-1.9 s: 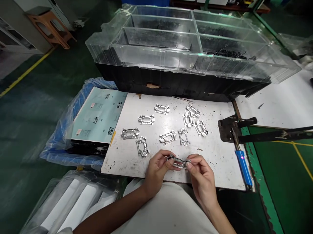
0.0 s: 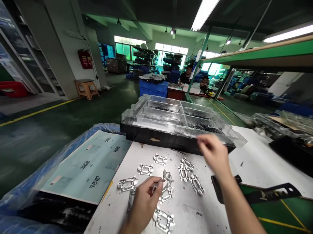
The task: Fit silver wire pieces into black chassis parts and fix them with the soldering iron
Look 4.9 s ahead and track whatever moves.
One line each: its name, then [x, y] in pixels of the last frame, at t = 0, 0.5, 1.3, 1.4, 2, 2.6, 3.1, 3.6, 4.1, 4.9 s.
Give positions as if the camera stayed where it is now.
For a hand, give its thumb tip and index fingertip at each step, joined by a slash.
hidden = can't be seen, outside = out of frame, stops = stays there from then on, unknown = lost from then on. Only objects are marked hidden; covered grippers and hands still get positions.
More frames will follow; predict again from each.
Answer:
silver chassis frame: [165, 181] [133, 219] [163, 188] [167, 186] [172, 174] [170, 180] [170, 182] [168, 194] [172, 199] [192, 205]
thin black axle piece: hidden hidden [194, 169] [192, 169] [185, 168] [182, 181] hidden hidden hidden hidden
left hand: [164, 183]/[164, 189] [140, 219]/[137, 220] [173, 194]/[166, 193] [178, 191]/[169, 187] [179, 174]/[178, 178] [179, 179]/[178, 182] [177, 181]/[175, 175] [177, 193]/[177, 186] [181, 195]/[182, 194] [194, 207]/[199, 199]
right hand: [194, 141]/[192, 140] [198, 116]/[200, 118] [193, 168]/[191, 171] [191, 168]/[190, 172] [184, 168]/[183, 170] [186, 182]/[183, 183] [179, 179]/[177, 178] [176, 193]/[177, 192] [181, 198]/[182, 202] [197, 213]/[204, 206]

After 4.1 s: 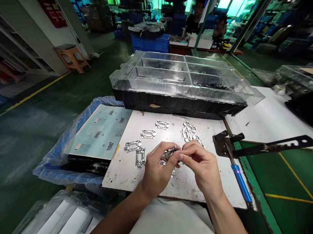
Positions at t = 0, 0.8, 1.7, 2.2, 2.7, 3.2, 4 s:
silver chassis frame: [170, 155] [191, 158] [194, 162] [196, 164] [194, 165] [189, 164] [183, 164]
left hand: [179, 152]/[180, 151] [191, 161]/[198, 154] [196, 166]/[202, 161] [192, 168]/[199, 164] [197, 171]/[201, 161] [194, 170]/[198, 161] [184, 166]/[190, 160]
right hand: [178, 154]/[179, 157] [194, 164]/[202, 159] [199, 168]/[206, 166] [200, 171]/[209, 167] [201, 170]/[208, 165] [199, 167]/[203, 164] [193, 167]/[196, 163]

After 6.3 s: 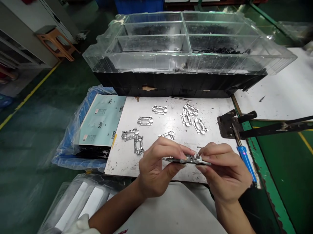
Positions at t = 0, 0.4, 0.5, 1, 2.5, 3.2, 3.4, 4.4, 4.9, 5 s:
blue-handled soldering iron: [243, 155] [243, 155] [243, 155] [243, 155] [243, 155] [243, 155] [243, 155] [244, 145] [271, 178] [293, 182]
silver chassis frame: [188, 160] [186, 159] [186, 159] [188, 161] [201, 166] [193, 156] [191, 144] [178, 139] [172, 137] [174, 140]
left hand: [185, 166]/[187, 160] [186, 173]/[184, 158] [184, 170]/[184, 158] [178, 168]/[182, 161] [190, 172]/[200, 169] [184, 154]/[188, 148] [183, 147]/[188, 134] unknown
right hand: [198, 164]/[207, 161] [195, 163]/[202, 160] [194, 163]/[201, 159] [194, 165]/[200, 163] [203, 169]/[220, 169] [199, 158]/[211, 158] [200, 144]/[206, 149] [250, 143]/[239, 140] [288, 193]/[277, 184] outside/[299, 187]

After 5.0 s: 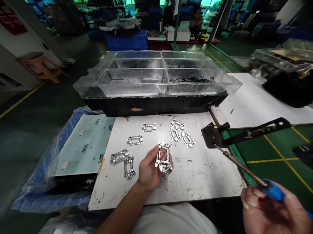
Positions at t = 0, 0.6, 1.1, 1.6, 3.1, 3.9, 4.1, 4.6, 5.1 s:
blue-handled soldering iron: [264, 185] [234, 172] [235, 168] [226, 166] [222, 166] [223, 166] [232, 170] [220, 178] [218, 177]
silver chassis frame: [164, 159] [159, 174] [153, 174] [157, 179] [156, 179] [156, 179] [155, 174] [152, 172] [152, 171]
left hand: [159, 144]/[162, 160] [153, 155]/[156, 179] [150, 156]/[149, 178] [152, 158]/[155, 184] [152, 158]/[154, 185] [153, 159]/[154, 185] [151, 155]/[154, 178] [146, 153]/[149, 176] [147, 152]/[148, 176]
right hand: [284, 197]/[270, 189] [258, 168]/[251, 173] [261, 160]/[247, 167] [244, 159]/[237, 168] [239, 156]/[235, 170] [240, 157]/[237, 170] [251, 162]/[244, 169] [236, 170]/[231, 174] [234, 168]/[230, 175]

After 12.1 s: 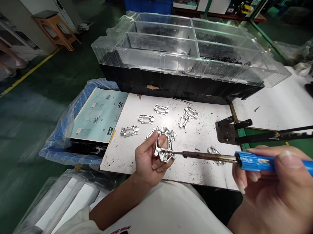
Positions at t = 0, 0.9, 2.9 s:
silver chassis frame: [164, 147] [163, 148] [233, 160]
silver chassis frame: [184, 120] [184, 120] [197, 124]
left hand: [158, 132]/[160, 146] [158, 133]/[158, 149] [202, 120]/[193, 126]

